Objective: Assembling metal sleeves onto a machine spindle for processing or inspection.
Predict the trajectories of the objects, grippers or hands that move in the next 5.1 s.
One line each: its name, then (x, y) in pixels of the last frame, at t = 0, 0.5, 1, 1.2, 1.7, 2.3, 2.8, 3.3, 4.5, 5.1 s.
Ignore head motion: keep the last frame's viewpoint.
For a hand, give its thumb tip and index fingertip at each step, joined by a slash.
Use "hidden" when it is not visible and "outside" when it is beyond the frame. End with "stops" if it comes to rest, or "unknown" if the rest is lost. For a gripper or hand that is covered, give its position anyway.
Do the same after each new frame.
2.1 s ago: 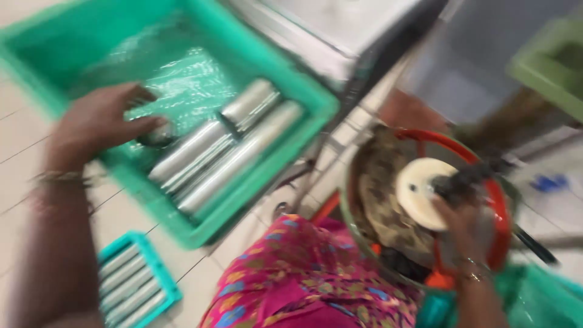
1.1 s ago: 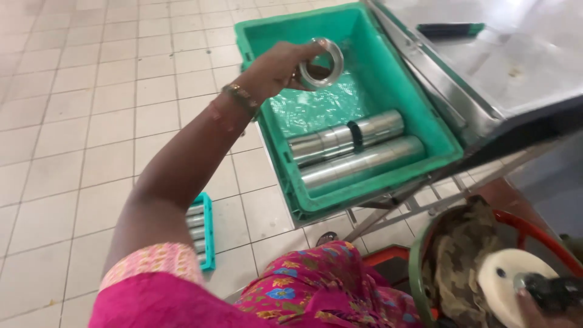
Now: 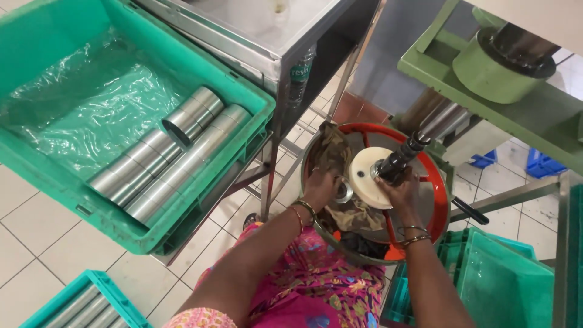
shiny steel sleeve: (341, 190) (332, 189) (330, 189) (329, 188) (329, 187) (331, 188) stops
left hand: (341, 179)/(337, 176) (341, 206)/(330, 172) stops

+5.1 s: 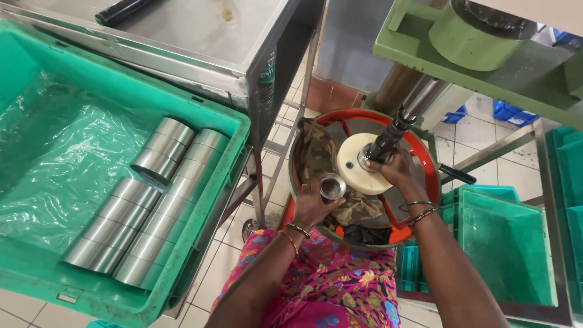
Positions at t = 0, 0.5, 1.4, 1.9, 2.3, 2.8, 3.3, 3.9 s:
shiny steel sleeve: (370, 157) (370, 157) (372, 160) (379, 158) (410, 172) (490, 180) outside outside
shiny steel sleeve: (332, 188) (332, 188) (332, 187) (343, 165) (359, 159) (362, 161) (361, 154) (348, 157)
left hand: (343, 200)/(324, 171) (343, 200)/(324, 172) (343, 200)/(325, 168) (352, 180)/(338, 144) (363, 175)/(352, 138) (366, 176)/(361, 143) (368, 169)/(358, 134) (357, 172)/(348, 141)
right hand: (366, 167)/(381, 145) (366, 166)/(380, 147) (364, 172)/(382, 146) (368, 172)/(389, 146) (403, 178)/(427, 163) (515, 190)/(506, 183) outside outside

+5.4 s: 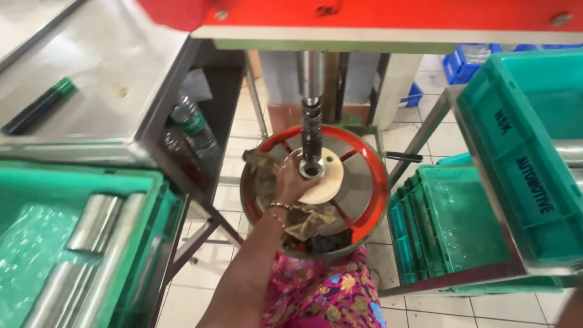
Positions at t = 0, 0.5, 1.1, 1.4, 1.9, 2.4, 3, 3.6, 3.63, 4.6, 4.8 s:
shiny steel sleeve: (312, 170) (323, 174) (331, 167) stops
left hand: (321, 181)/(301, 151) (293, 284)/(288, 250) (88, 286)/(66, 265) (138, 216)/(109, 217) (146, 215)/(118, 215) (145, 220)/(116, 224) (142, 222)/(114, 213) (137, 224)/(110, 209) (137, 224)/(110, 209) (139, 222)/(107, 215) (140, 222)/(108, 217)
right hand: (535, 180)/(532, 177) (330, 188)/(339, 154) (334, 179)/(335, 145) (334, 187)/(336, 158) (330, 184)/(337, 154) (329, 182)/(335, 157) (330, 182)/(337, 157) (329, 183)/(335, 158) (329, 183)/(335, 158) (329, 181)/(339, 154) (328, 181)/(339, 154)

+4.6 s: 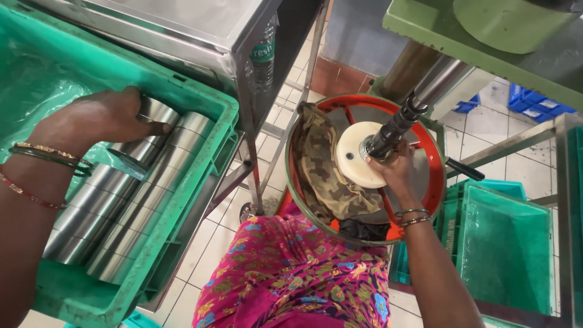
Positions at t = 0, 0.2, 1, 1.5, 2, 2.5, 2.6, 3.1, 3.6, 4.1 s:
shiny steel sleeve: (372, 149) (370, 149) (382, 162) (389, 145) (385, 151) (368, 150) (365, 151) (368, 150) stops
shiny steel sleeve: (161, 112) (161, 112) (161, 112) (184, 109) (32, 65) (268, 241) (291, 214) (326, 181) stops
left hand: (166, 130)/(131, 109) (167, 131)/(132, 113) (167, 109)/(142, 104) (194, 99)/(171, 89) (3, 36)/(32, 20) (252, 203)/(273, 213) (289, 199)/(294, 197) (323, 169)/(316, 171) (331, 182)/(319, 155) (337, 193)/(318, 159)
right hand: (366, 159)/(388, 135) (365, 158)/(388, 135) (374, 168)/(399, 145) (387, 153)/(405, 136) (380, 159)/(404, 150) (359, 157)/(381, 140) (358, 159)/(381, 142) (360, 157)/(384, 141) stops

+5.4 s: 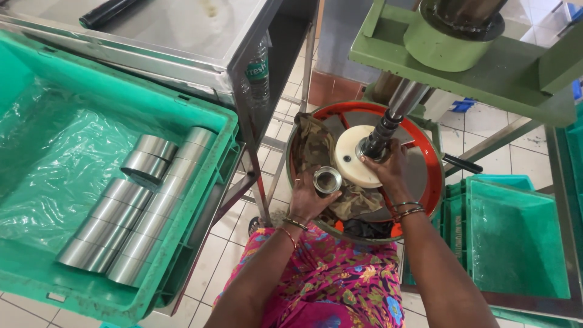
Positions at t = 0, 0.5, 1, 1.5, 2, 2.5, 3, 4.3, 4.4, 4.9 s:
shiny steel sleeve: (369, 149) (368, 149) (369, 150) (368, 150) (368, 152) (367, 151) (366, 150) (368, 155) (370, 155) (418, 170)
shiny steel sleeve: (327, 180) (328, 181) (328, 181) (328, 182) (327, 183) (327, 182) (326, 182) (330, 171) (337, 166) (363, 154)
left hand: (339, 194)/(317, 166) (339, 193)/(318, 167) (339, 193)/(319, 168) (339, 194)/(319, 168) (339, 194)/(319, 168) (338, 194)/(318, 169) (339, 194)/(319, 168) (343, 186)/(321, 151) (348, 181)/(329, 146) (369, 169)/(356, 135)
right hand: (361, 160)/(383, 142) (362, 160)/(384, 141) (361, 158)/(383, 133) (365, 160)/(380, 134) (363, 161)/(377, 136) (363, 161)/(380, 136) (362, 160)/(379, 136) (366, 166)/(384, 139) (368, 168)/(389, 140) (420, 171)/(430, 160)

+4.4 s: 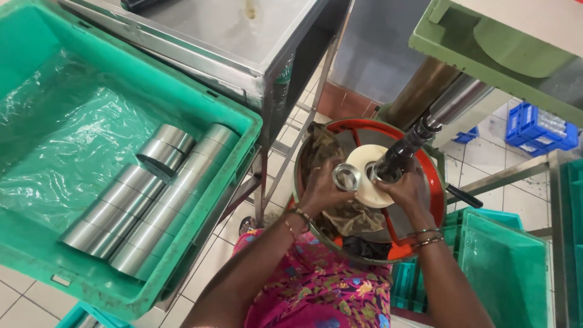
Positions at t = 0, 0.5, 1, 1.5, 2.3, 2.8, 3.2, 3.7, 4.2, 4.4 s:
shiny steel sleeve: (379, 171) (423, 191) (549, 224) outside hidden hidden hidden hidden hidden hidden
shiny steel sleeve: (346, 178) (372, 169) (366, 174) (370, 161) (366, 151) (382, 166) (378, 173) (391, 170) stops
shiny steel sleeve: (174, 139) (174, 139) (174, 139) (174, 139) (174, 139) (174, 139) (174, 139) (174, 139) (193, 144) (184, 139)
left hand: (355, 193)/(340, 157) (376, 184)/(367, 150) (377, 193)/(365, 149) (378, 177)/(371, 141) (373, 169)/(363, 136) (385, 181)/(377, 145) (349, 258)/(350, 225) (185, 148)/(165, 123) (204, 153)/(181, 142) (194, 148)/(174, 131)
right hand: (376, 184)/(399, 159) (426, 193)/(436, 183) (582, 237)/(574, 231) outside (568, 172)/(549, 181) outside (389, 192)/(408, 167) (383, 181)/(398, 157) stops

